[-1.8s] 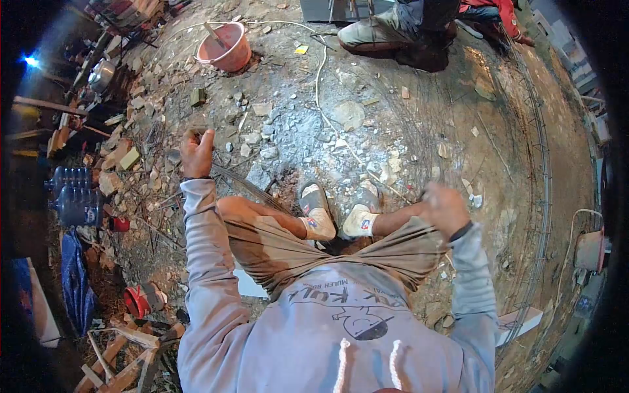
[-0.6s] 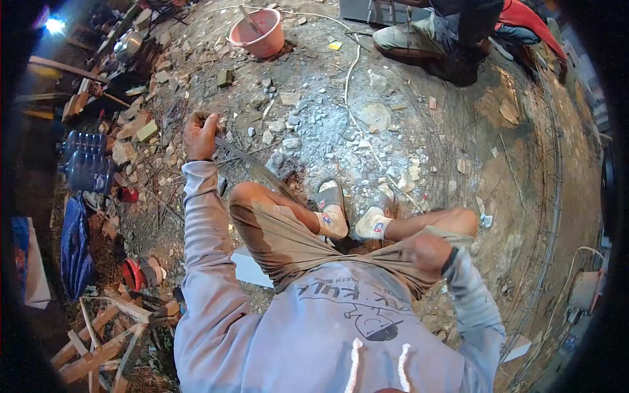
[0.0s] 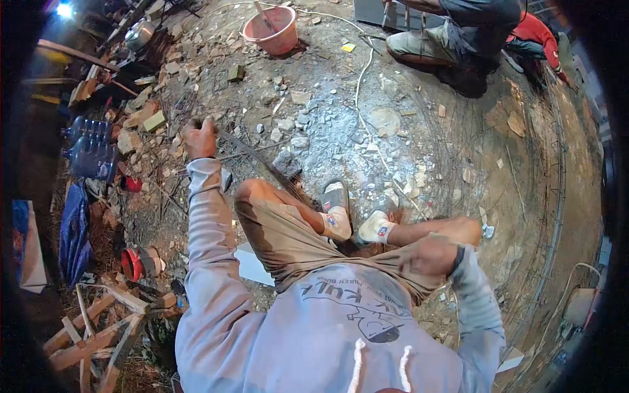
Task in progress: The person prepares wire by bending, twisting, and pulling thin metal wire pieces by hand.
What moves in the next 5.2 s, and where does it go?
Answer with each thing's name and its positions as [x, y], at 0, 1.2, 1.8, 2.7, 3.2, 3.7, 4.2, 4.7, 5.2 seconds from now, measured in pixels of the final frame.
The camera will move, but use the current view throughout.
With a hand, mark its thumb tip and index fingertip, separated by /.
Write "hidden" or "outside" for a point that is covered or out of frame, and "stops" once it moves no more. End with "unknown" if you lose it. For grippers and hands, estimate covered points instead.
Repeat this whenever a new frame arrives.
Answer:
thin metal wire: [310, 192] [300, 213] [302, 215] [340, 151] [345, 159] [335, 182] [338, 199] [328, 242] [347, 231]
left hand: [210, 120]/[209, 127] [206, 122]/[201, 128] [202, 127]/[197, 132] [201, 122]/[199, 129] [197, 131]/[184, 131] [192, 142]/[184, 144] [176, 150]/[168, 153] [166, 165]/[168, 167] [176, 150]/[183, 156]
right hand: [415, 261]/[408, 258] [422, 301]/[423, 299] [429, 304]/[420, 303] [480, 190]/[476, 190] [502, 219]/[498, 215] [486, 242]/[483, 238] [509, 263]/[503, 257] [475, 307]/[471, 301] [467, 295]/[463, 292]

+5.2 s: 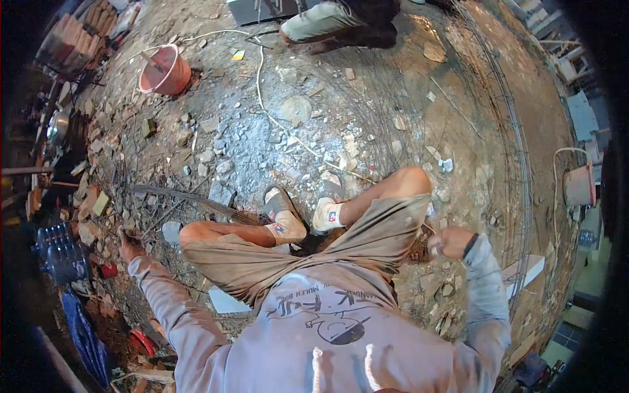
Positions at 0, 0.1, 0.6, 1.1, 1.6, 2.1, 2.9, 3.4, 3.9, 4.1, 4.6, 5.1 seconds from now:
thin metal wire: [280, 239] [288, 245] [334, 144] [345, 105] hidden hidden hidden hidden hidden hidden hidden hidden
thin metal wire: hidden hidden hidden hidden hidden hidden [279, 196] [277, 202] [284, 226] [282, 226] [286, 219] [284, 210]
left hand: [119, 229]/[128, 230] [120, 230]/[127, 232] [121, 138]/[127, 141] outside [240, 213]/[242, 216] [266, 209]/[259, 220] [260, 201]/[260, 203] [264, 206]/[262, 206] [267, 222]/[267, 222] [267, 218]/[267, 218] [269, 207]/[268, 204] [265, 203]/[264, 203]
right hand: [440, 246]/[435, 244] [453, 261]/[447, 261] [490, 197]/[488, 193] [436, 230]/[437, 228] [434, 161]/[437, 160] [357, 158]/[357, 154] [299, 183]/[301, 180] [293, 201]/[297, 198] [308, 235]/[308, 233] [297, 230]/[297, 233] [299, 234]/[300, 231] [299, 221]/[299, 220]

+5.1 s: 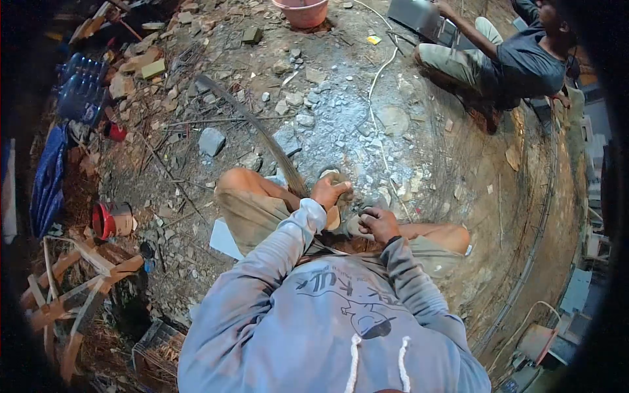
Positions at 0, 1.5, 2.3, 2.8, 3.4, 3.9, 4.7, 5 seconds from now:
thin metal wire: [357, 199] [494, 216] [424, 197] [408, 202] [409, 186] [403, 187] [408, 170] [406, 168]
left hand: [349, 183]/[346, 182] [489, 183]/[483, 187] [431, 177]/[416, 178] [414, 185]/[397, 189] [410, 174]/[397, 180] [404, 178]/[399, 177] [404, 162]/[400, 161] [395, 160]/[392, 162]
right hand: [363, 217]/[360, 215] [507, 249]/[504, 247] [419, 226]/[415, 220] [402, 220]/[398, 217] [413, 201]/[407, 204] [397, 209]/[392, 216] [406, 185]/[408, 187] [409, 187]/[403, 194]

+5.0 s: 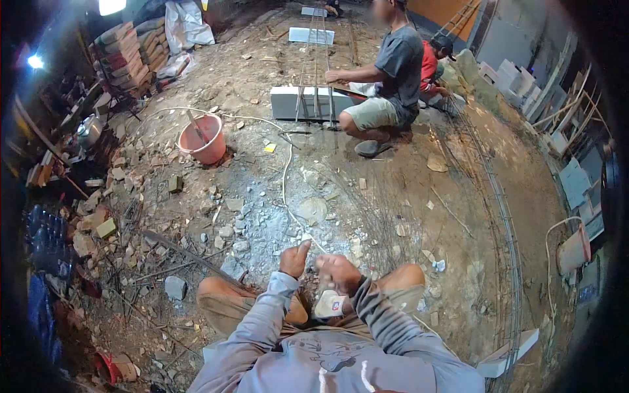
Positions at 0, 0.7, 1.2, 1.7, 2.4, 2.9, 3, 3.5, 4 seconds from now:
thin metal wire: [314, 252] [304, 261] [302, 260] [303, 251] [306, 264] [301, 265] [292, 281] [289, 280] [309, 274]
left hand: [306, 249]/[307, 251] [290, 244]/[289, 255] [283, 255]/[284, 250] [283, 251]/[282, 252] [280, 254]/[279, 256] [276, 249]/[274, 259] [275, 248]/[273, 259] [261, 246]/[263, 257] [258, 240]/[259, 250]
right hand: [317, 266]/[317, 273] [319, 280]/[319, 277] [323, 281]/[324, 279] [319, 265]/[321, 263] [325, 281]/[330, 280] [326, 295]/[329, 291] [315, 313]/[313, 312] [330, 312]/[326, 312] [364, 303]/[360, 304]

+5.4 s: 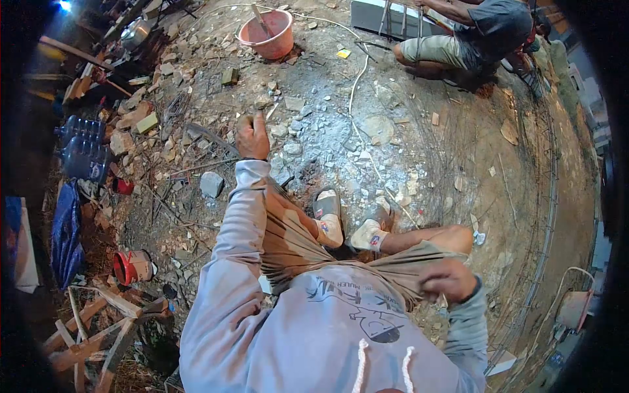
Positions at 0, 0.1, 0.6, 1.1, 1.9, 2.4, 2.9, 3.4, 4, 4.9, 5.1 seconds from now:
thin metal wire: [339, 198] [357, 173] [330, 192] [328, 215] [331, 152] [314, 143] [316, 160] [299, 184] [315, 186] [302, 216] [300, 239]
left hand: [260, 114]/[257, 123] [258, 114]/[255, 123] [242, 113]/[238, 122] [233, 117]/[230, 125] [212, 112]/[214, 117] [205, 109]/[198, 110] [200, 115]/[195, 119] [181, 125]/[174, 130] [173, 135]/[162, 134] [171, 147]/[172, 149] [169, 165]/[163, 169]
right hand: [427, 279]/[423, 279] [440, 251]/[437, 251] [424, 272]/[420, 264] [413, 295]/[409, 291] [429, 218]/[427, 213] [441, 215]/[439, 211] [467, 232]/[461, 229] [463, 259]/[457, 261] [477, 262]/[470, 259] [450, 274]/[448, 267] [454, 309]/[446, 304]

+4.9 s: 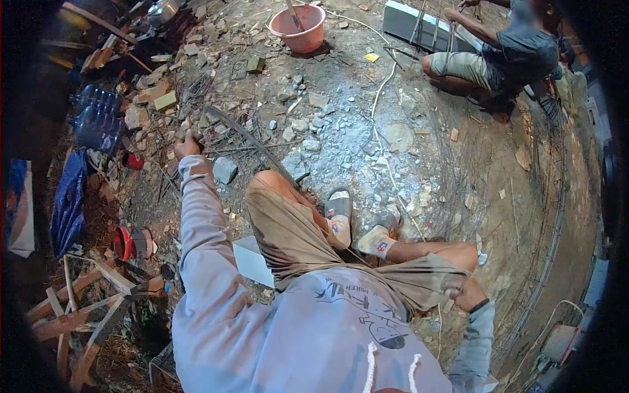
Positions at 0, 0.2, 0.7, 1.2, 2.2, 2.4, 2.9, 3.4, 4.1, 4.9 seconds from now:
thin metal wire: [319, 214] [316, 238] [344, 203] [362, 246] [379, 205] hidden hidden hidden hidden hidden
thin metal wire: hidden hidden hidden hidden hidden hidden hidden [335, 125] [342, 127] [312, 223]
left hand: [191, 128]/[191, 129] [186, 146]/[179, 149] [200, 156]/[202, 161] [200, 165]/[202, 172] [305, 85]/[310, 95] [282, 137]/[284, 144] [300, 115]/[291, 110] [312, 113]/[306, 109] [333, 129]/[327, 133] [280, 226]/[285, 231]
right hand: [454, 289]/[452, 282] [455, 324]/[448, 318] [486, 243]/[487, 238] [493, 315]/[492, 311] [460, 297]/[462, 298] [458, 290]/[462, 287] [414, 177]/[414, 174] [359, 140]/[358, 138] [360, 138]/[358, 129] [351, 227]/[353, 218]

